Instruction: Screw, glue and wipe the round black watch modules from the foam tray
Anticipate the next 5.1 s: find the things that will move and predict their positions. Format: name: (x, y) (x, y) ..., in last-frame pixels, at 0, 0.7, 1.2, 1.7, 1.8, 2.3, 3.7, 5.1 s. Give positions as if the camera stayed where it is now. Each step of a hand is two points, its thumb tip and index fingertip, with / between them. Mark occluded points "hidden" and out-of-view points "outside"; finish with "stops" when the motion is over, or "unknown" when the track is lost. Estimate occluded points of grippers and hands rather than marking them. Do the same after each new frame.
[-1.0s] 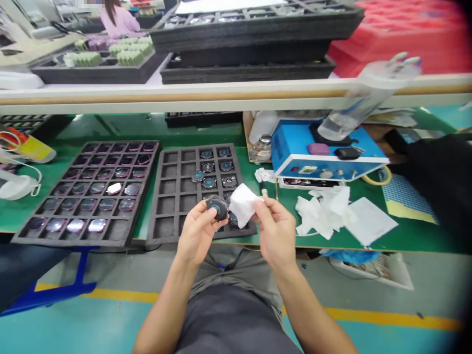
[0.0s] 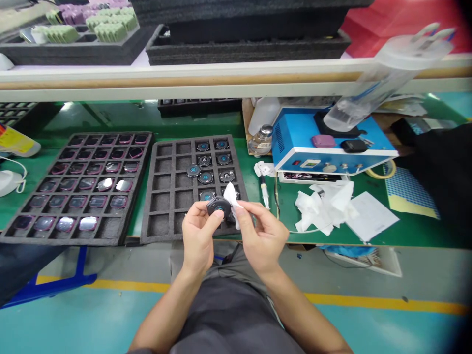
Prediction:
round black watch module: (219, 208) (226, 219) (205, 210) (211, 208) (211, 208) (221, 215) (218, 223) (227, 223)
white wipe with dark smudges: (232, 198) (232, 204) (228, 214) (234, 212) (240, 205) (228, 202) (245, 212) (234, 212)
left hand: (224, 210)/(215, 206) (237, 223)/(229, 219) (206, 211)/(202, 208) (215, 207)/(209, 203) (217, 208)/(210, 202) (226, 218)/(223, 213) (224, 224)/(222, 216) (235, 225)/(237, 215)
right hand: (239, 211)/(235, 204) (237, 223)/(234, 215) (238, 203)/(235, 203) (247, 203)/(241, 203) (253, 202)/(247, 201) (236, 221)/(229, 214) (261, 196)/(255, 200) (240, 225)/(237, 225)

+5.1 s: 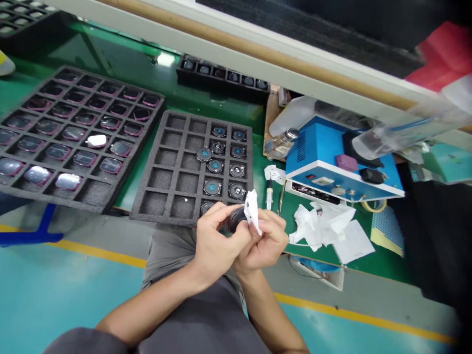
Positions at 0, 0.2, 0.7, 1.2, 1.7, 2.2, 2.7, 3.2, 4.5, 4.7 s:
round black watch module: (237, 218) (237, 221) (234, 219) (224, 210) (230, 215) (211, 202) (224, 205) (228, 211) (230, 223) (231, 225)
white wipe with dark smudges: (252, 209) (250, 213) (259, 203) (254, 201) (247, 204) (253, 201) (249, 196) (249, 195) (244, 210) (245, 212)
left hand: (246, 223)/(251, 213) (245, 225)/(252, 215) (237, 225)/(244, 216) (232, 214)/(234, 207) (238, 219)/(242, 210) (219, 203)/(212, 194) (231, 206)/(225, 197) (239, 215)/(240, 206) (235, 229)/(245, 218) (237, 232)/(245, 225)
right hand: (254, 224)/(254, 225) (250, 224)/(253, 226) (268, 213)/(265, 210) (276, 199)/(266, 201) (262, 210)/(255, 208) (273, 193)/(267, 197) (259, 196)/(254, 198) (249, 216)/(245, 212) (244, 228)/(238, 226) (245, 228)/(241, 230)

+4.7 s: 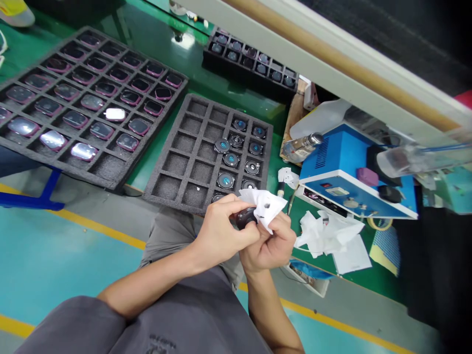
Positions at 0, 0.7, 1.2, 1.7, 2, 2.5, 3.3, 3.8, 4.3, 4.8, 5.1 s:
round black watch module: (246, 217) (233, 200) (243, 204) (243, 197) (251, 203) (244, 210) (237, 214) (239, 201) (242, 204) (234, 213) (240, 208)
white wipe with dark smudges: (265, 206) (270, 190) (260, 197) (273, 196) (271, 191) (262, 204) (253, 206) (278, 202) (271, 207) (262, 210) (272, 200)
left hand: (251, 225)/(261, 220) (239, 207)/(235, 198) (251, 209)/(250, 196) (251, 202)/(251, 191) (256, 210)/(262, 196) (253, 215)/(260, 207) (248, 222)/(255, 218) (244, 206)/(242, 198) (247, 210)/(255, 200) (243, 213)/(251, 211) (240, 212)/(247, 205)
right hand: (262, 222)/(259, 223) (291, 195)/(287, 192) (281, 189)/(271, 188) (283, 200)/(278, 192) (269, 207)/(265, 197) (256, 216)/(255, 208) (252, 216)/(247, 211) (291, 205)/(288, 200) (268, 215)/(268, 205) (258, 217)/(261, 205) (279, 204)/(276, 197)

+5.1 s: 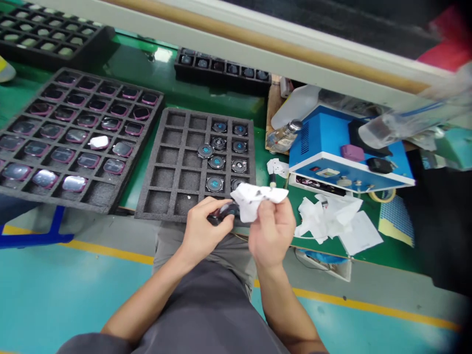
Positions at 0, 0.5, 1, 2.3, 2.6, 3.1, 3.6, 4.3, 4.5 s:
round black watch module: (228, 211) (227, 210) (220, 203) (198, 196) (202, 198) (199, 180) stops
white wipe with dark smudges: (255, 199) (248, 201) (258, 188) (234, 196) (241, 194) (225, 177) stops
crumpled white wipe: hidden hidden hidden hidden hidden (378, 202) (367, 204) (352, 197) (358, 202)
left hand: (229, 216)/(234, 207) (231, 212)/(237, 197) (228, 207)/(224, 195) (203, 196)/(197, 192) (206, 198)/(198, 193) (208, 182)/(193, 174) (211, 180)/(193, 169) (208, 181)/(192, 172) (209, 183)/(195, 175)
right hand: (262, 201)/(258, 195) (250, 209)/(249, 200) (275, 186)/(268, 183) (251, 186)/(244, 184) (253, 189)/(252, 190) (257, 171)/(258, 162) (365, 212)/(358, 212) (353, 201)/(338, 204) (353, 199)/(344, 206)

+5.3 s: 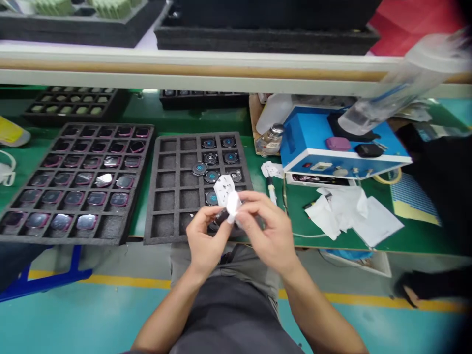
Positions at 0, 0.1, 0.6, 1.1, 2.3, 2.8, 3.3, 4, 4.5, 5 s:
round black watch module: (222, 215) (219, 224) (200, 223) (184, 233) (186, 234) (199, 232) (198, 226) (195, 226) (194, 220) (203, 222)
crumpled white wipe: (233, 205) (226, 216) (212, 225) (163, 241) (185, 235) (190, 246) (201, 234) (188, 226) (230, 234) (205, 223)
left hand: (232, 220)/(226, 213) (229, 223)/(226, 216) (205, 225)/(200, 218) (192, 235)/(190, 228) (198, 238)/(188, 231) (206, 231)/(200, 229) (206, 228)/(197, 230) (206, 228)/(193, 228) (200, 221)/(189, 205) (209, 226)/(199, 217)
right hand: (246, 213)/(243, 216) (229, 216)/(226, 216) (224, 212)/(218, 213) (197, 227)/(181, 232) (204, 229)/(193, 235) (209, 225)/(203, 227) (215, 214)/(212, 215) (206, 222)/(196, 226) (228, 210)/(226, 212) (217, 213)/(214, 216)

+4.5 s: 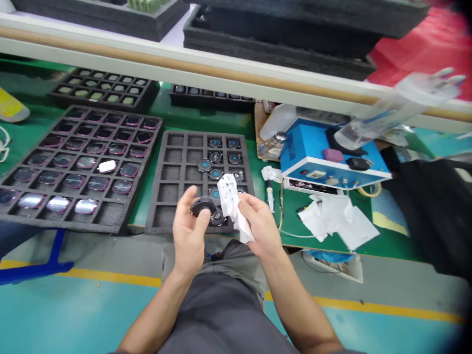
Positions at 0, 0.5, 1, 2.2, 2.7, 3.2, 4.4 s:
round black watch module: (203, 207) (211, 211) (204, 209) (172, 204) (176, 206) (175, 208) (169, 217)
crumpled white wipe: (241, 220) (219, 207) (214, 205) (180, 200) (180, 195) (175, 196) (171, 204)
black foam tray of pale green watch cases: (104, 88) (104, 88) (104, 88) (104, 88) (110, 105) (85, 102) (88, 154)
left hand: (210, 209)/(198, 194) (217, 214)/(207, 206) (211, 213)/(198, 209) (176, 204)/(172, 200) (173, 207)/(175, 206) (173, 209)/(176, 207) (174, 219)/(166, 211)
right hand: (236, 200)/(232, 204) (226, 202)/(222, 206) (219, 205)/(213, 206) (173, 163)/(177, 160) (138, 97)/(144, 103) (89, 80)/(94, 83) (185, 191)/(184, 187)

